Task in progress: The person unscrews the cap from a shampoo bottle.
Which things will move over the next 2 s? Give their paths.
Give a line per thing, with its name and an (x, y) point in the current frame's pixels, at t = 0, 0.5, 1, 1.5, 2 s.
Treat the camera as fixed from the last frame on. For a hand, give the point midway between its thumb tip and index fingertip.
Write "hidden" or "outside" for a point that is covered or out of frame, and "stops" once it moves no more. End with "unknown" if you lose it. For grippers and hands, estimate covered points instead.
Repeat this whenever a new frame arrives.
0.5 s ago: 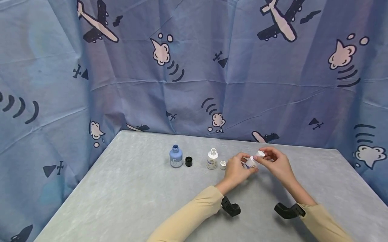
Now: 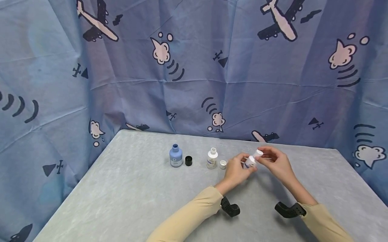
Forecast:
white bottle cap: (258, 154) (260, 153) (265, 153) (270, 156) (267, 158)
right hand: (262, 152) (265, 152) (269, 151) (273, 152) (273, 156)

